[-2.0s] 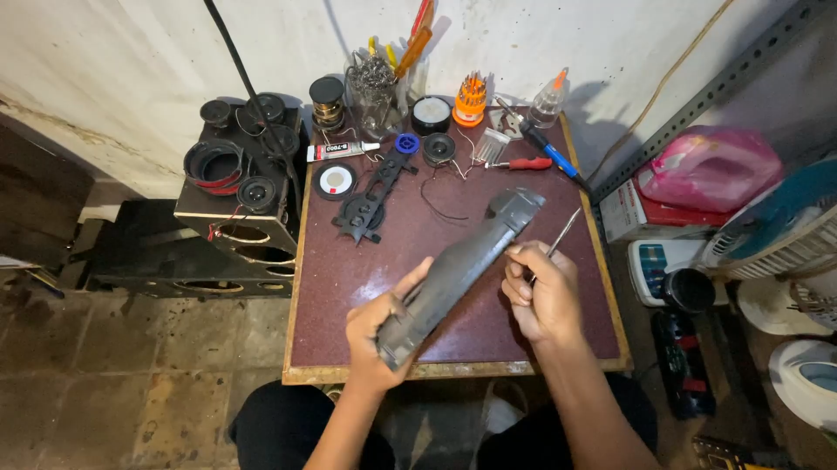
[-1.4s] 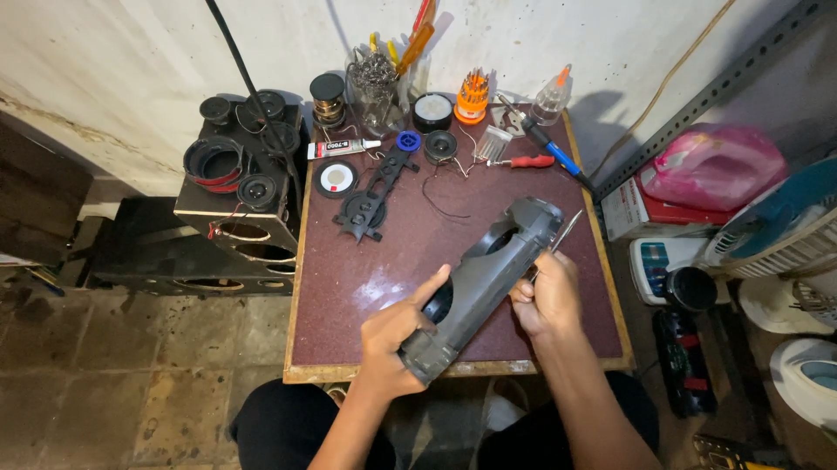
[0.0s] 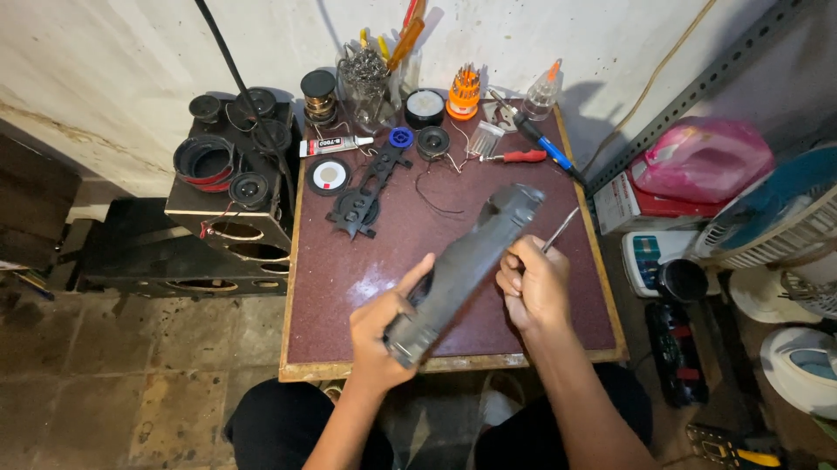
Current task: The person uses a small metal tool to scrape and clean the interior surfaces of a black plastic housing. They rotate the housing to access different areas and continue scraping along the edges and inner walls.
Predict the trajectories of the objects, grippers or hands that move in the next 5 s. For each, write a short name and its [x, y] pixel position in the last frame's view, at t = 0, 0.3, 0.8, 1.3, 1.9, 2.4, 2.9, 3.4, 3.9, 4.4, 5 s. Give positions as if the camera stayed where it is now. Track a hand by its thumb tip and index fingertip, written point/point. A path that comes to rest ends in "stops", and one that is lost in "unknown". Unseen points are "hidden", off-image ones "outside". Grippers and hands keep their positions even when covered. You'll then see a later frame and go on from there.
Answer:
black plastic speaker housing: [463, 272] [439, 268] [430, 261] [438, 265] [446, 287] [449, 286] [426, 260] [444, 268] [439, 236] stops
slim metal cutter tool: [555, 236] [566, 246] [568, 251] [567, 247] [590, 277] [565, 277] [544, 294] [490, 340] [479, 305] [473, 303] [484, 306]
left hand: [436, 316]/[413, 329] [398, 281]/[389, 301] [369, 282]/[372, 288] [375, 285]/[374, 283] [358, 288]/[386, 272] [370, 299]/[392, 301] [369, 282]/[382, 301] [385, 289]/[397, 307] [377, 276]/[399, 287] [383, 269]/[399, 283] [384, 267]/[400, 282]
right hand: [509, 247]/[527, 266] [519, 240]/[515, 245] [505, 246]/[506, 246] [518, 242]/[521, 220] [534, 288]/[536, 227] [515, 268]/[518, 237] [511, 271]/[525, 260] [441, 323]/[444, 307] [435, 311]/[444, 312] [432, 310]/[436, 297] [438, 311]/[434, 304]

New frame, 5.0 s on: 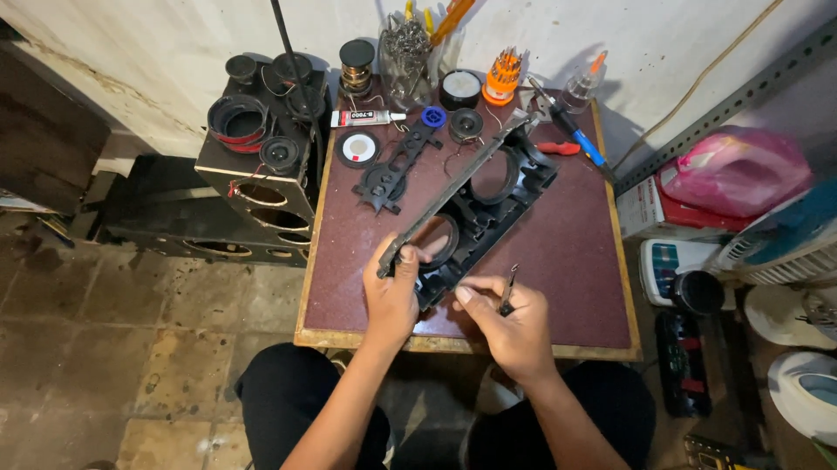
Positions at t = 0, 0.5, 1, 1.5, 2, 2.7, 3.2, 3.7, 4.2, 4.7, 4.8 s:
black plastic speaker housing: [468, 211] [469, 212] [474, 206] [483, 216] [486, 216] [485, 214] [483, 210] [417, 228] [398, 237] [405, 234] [411, 235]
slim metal cutter tool: [507, 290] [507, 293] [519, 284] [539, 276] [543, 274] [542, 270] [538, 271] [517, 264] [521, 258] [508, 262] [504, 261]
left hand: [414, 240]/[427, 257] [421, 249]/[431, 261] [427, 245]/[440, 250] [452, 278]/[476, 245] [478, 296]/[480, 237] [484, 304]/[477, 238] [428, 294]/[439, 204] [378, 246]/[419, 211] [346, 262]/[409, 228] [366, 269]/[404, 223] [386, 272]/[406, 220]
right hand: [460, 290]/[456, 283] [461, 289]/[458, 284] [474, 281]/[468, 272] [498, 274]/[491, 276] [499, 274]/[495, 281] [494, 272]/[492, 279] [489, 278]/[494, 276] [517, 291]/[496, 262] [534, 285]/[518, 256] [511, 303]/[501, 258] [511, 298]/[497, 260]

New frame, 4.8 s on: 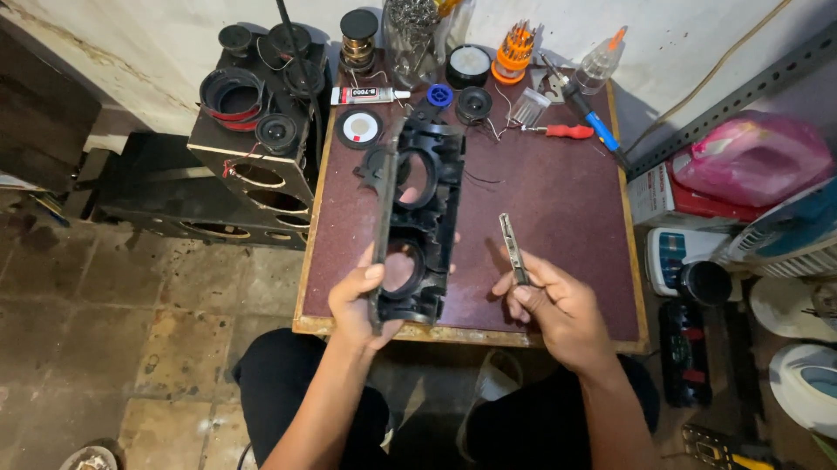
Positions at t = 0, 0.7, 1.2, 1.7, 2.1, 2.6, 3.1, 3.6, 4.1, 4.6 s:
black plastic speaker housing: [417, 222] [433, 222] [432, 214] [437, 213] [440, 211] stops
slim metal cutter tool: [513, 251] [505, 276] [496, 255] [525, 268] stops
left hand: [390, 261]/[412, 206] [420, 261]/[420, 198] [437, 229]/[434, 185] [451, 219]/[439, 185] [458, 214]/[445, 184] [462, 216]/[445, 194] [463, 213]/[446, 196] [463, 215]/[446, 196] [466, 218]/[447, 199] [469, 219]/[448, 199]
right hand: [519, 289]/[506, 249] [507, 280]/[495, 276] [506, 266]/[492, 248] [476, 259]/[472, 257] stops

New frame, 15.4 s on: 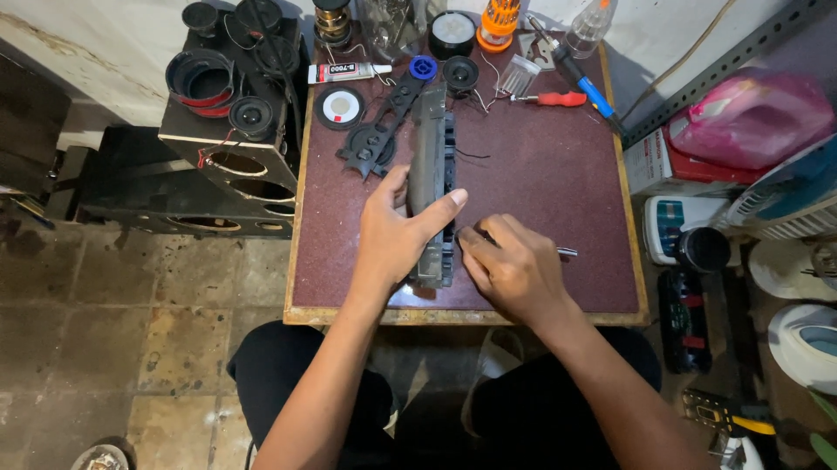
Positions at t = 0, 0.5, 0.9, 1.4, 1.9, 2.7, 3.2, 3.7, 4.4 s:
black plastic speaker housing: [432, 185] [432, 186] [432, 186] [434, 187] [433, 189] [415, 196] [422, 191] [429, 194] [433, 193]
slim metal cutter tool: [517, 243] [516, 243] [517, 246] [518, 246] [519, 246] [500, 240] [490, 244] [488, 251] [494, 243]
left hand: [462, 194]/[437, 180] [464, 195]/[436, 180] [467, 193]/[439, 182] [464, 192]/[439, 181] [464, 193]/[438, 181] [407, 217]/[418, 154] [410, 233]/[422, 160] [414, 246]/[430, 160] [423, 247]/[438, 163]
right hand: [465, 239]/[463, 236] [463, 244]/[460, 241] [461, 249]/[464, 248] [464, 250]/[462, 248] [464, 249]/[467, 250] [465, 244]/[471, 239] [463, 249]/[462, 248] [472, 246]/[471, 253] [476, 240]/[476, 242]

